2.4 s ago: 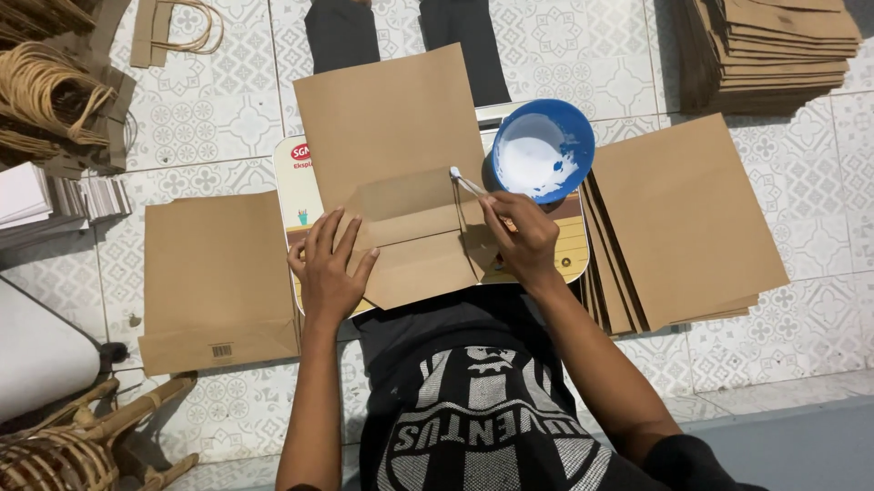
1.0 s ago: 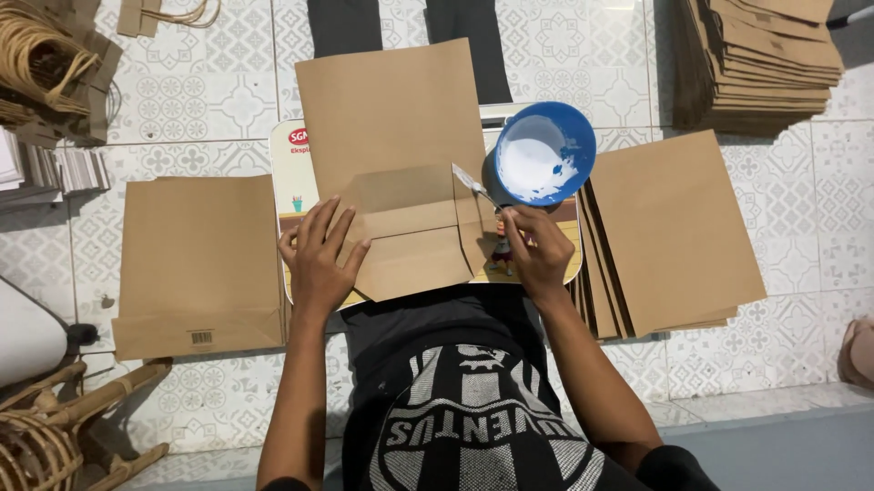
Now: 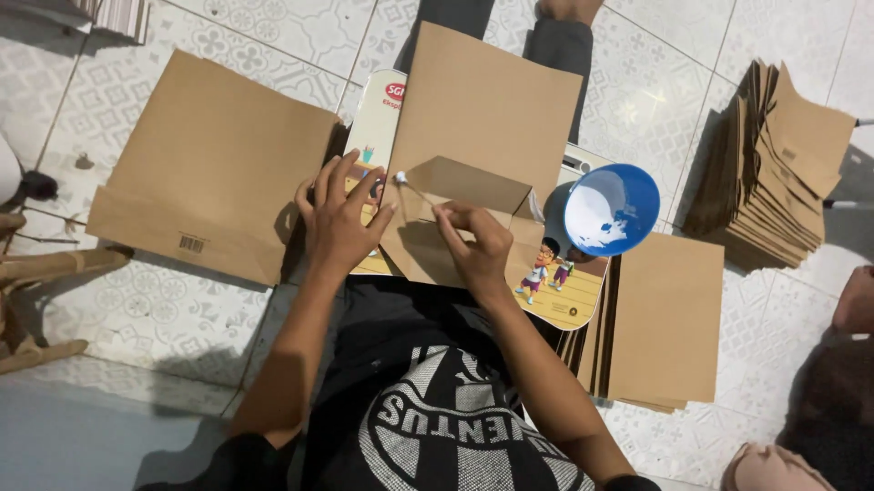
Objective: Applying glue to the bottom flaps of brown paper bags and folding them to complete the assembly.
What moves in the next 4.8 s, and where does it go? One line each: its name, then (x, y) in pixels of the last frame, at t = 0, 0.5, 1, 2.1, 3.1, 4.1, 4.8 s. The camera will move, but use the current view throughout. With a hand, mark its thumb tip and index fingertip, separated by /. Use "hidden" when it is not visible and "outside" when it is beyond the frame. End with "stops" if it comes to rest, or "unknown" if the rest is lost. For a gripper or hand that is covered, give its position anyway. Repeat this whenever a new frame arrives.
thin glue brush: (421, 194) (417, 208) (443, 185) (430, 192) (438, 188) (423, 202) (448, 188)

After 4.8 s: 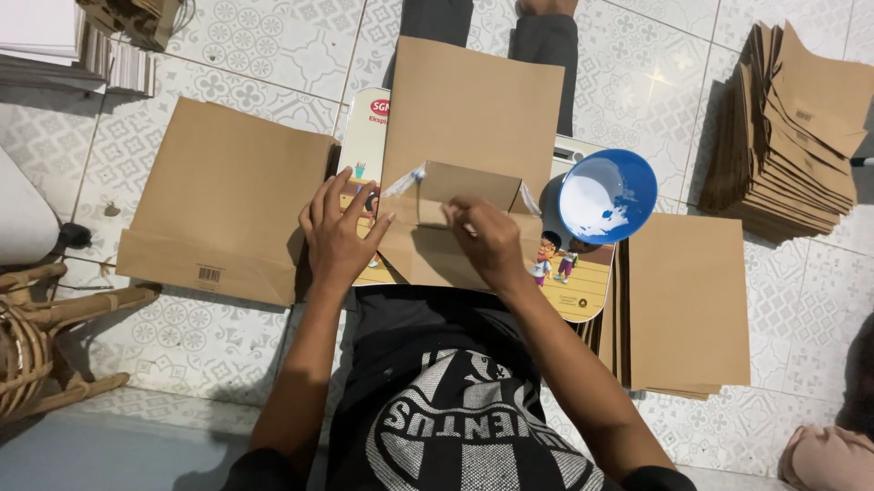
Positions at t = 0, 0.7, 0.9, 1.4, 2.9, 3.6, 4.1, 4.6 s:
thin glue brush: (436, 194) (443, 190) (428, 211) (439, 205) (538, 199) (543, 222) (547, 214) (538, 188)
right hand: (445, 208)/(457, 224) (456, 206)/(467, 220) (441, 221)/(453, 237) (450, 216)/(461, 232) (543, 215)/(546, 233) (555, 240)/(561, 257) (552, 216)/(557, 218) (544, 169)/(539, 162)

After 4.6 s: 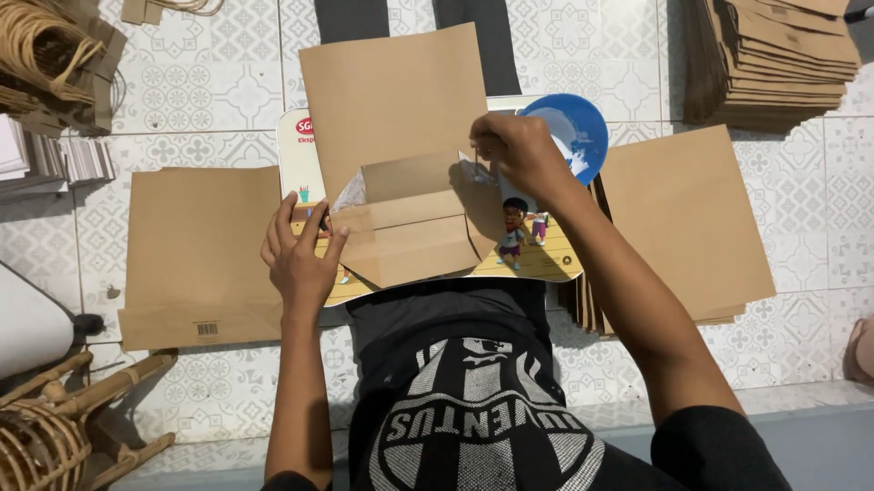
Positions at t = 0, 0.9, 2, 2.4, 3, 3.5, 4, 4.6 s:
thin glue brush: (478, 160) (481, 178) (506, 175) (479, 183) (564, 156) (553, 171) stops
left hand: (348, 230)/(327, 205) (349, 229)/(327, 204) (348, 228)/(326, 204) (349, 228)/(325, 203) (352, 227)/(326, 196) (342, 222)/(332, 196) (342, 224)/(331, 208) (348, 227)/(343, 216)
right hand: (478, 138)/(469, 133) (502, 165)/(492, 163) (522, 172)/(525, 171) (492, 185)/(497, 182) (578, 162)/(587, 160) (525, 214)/(531, 196) (464, 229)/(474, 184) (379, 236)/(368, 200)

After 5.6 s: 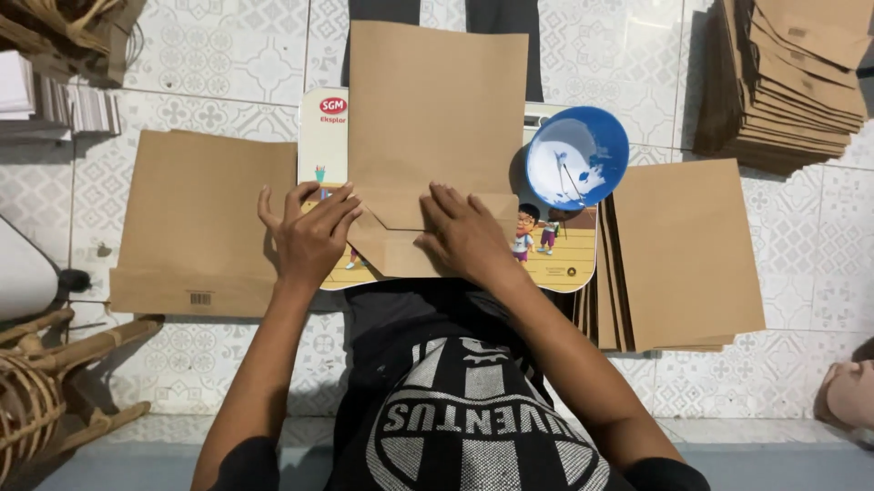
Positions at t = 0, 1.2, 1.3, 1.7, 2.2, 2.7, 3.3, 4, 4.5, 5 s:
left hand: (360, 207)/(357, 199) (406, 226)/(401, 203) (405, 225)/(401, 202) (399, 227)/(375, 199) (391, 233)/(381, 219) (391, 238)/(362, 205) (391, 230)/(361, 193) (390, 231)/(359, 188) (393, 232)/(360, 199) (393, 236)/(374, 220)
right hand: (420, 235)/(421, 193) (471, 235)/(490, 195) (470, 238)/(483, 204) (473, 238)/(500, 198) (470, 238)/(476, 217) (387, 189)/(386, 161) (391, 195)/(412, 139) (440, 203)/(467, 146) stops

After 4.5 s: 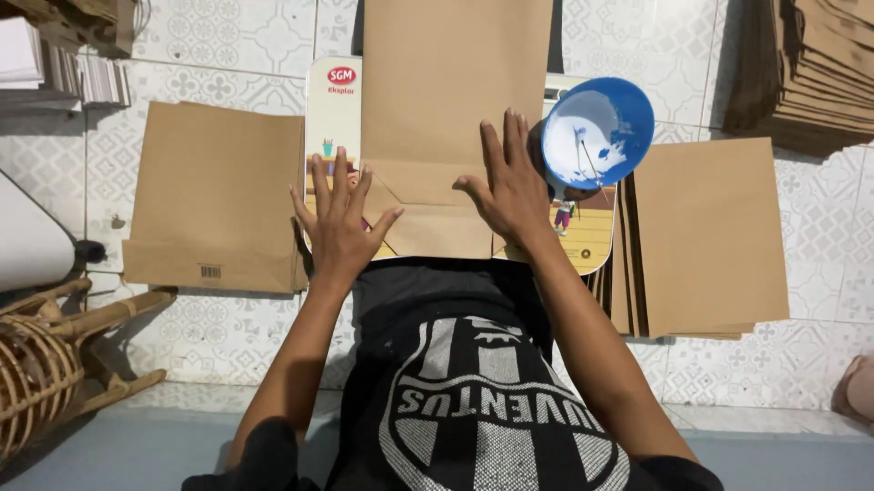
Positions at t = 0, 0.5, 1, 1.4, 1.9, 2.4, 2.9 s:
thin glue brush: (590, 160) (590, 160) (590, 160) (590, 160) (593, 166) (624, 161) (613, 172)
left hand: (401, 207)/(369, 172) (401, 211)/(382, 194) (395, 219)/(384, 219) (381, 214)/(380, 217) (387, 219)/(377, 221) (393, 221)/(395, 200) (399, 242)/(400, 186)
right hand: (455, 178)/(486, 122) (453, 176)/(484, 120) (454, 185)/(478, 137) (523, 224)/(545, 211) (584, 207)/(606, 188) (634, 187)/(639, 181) (627, 189)/(633, 190)

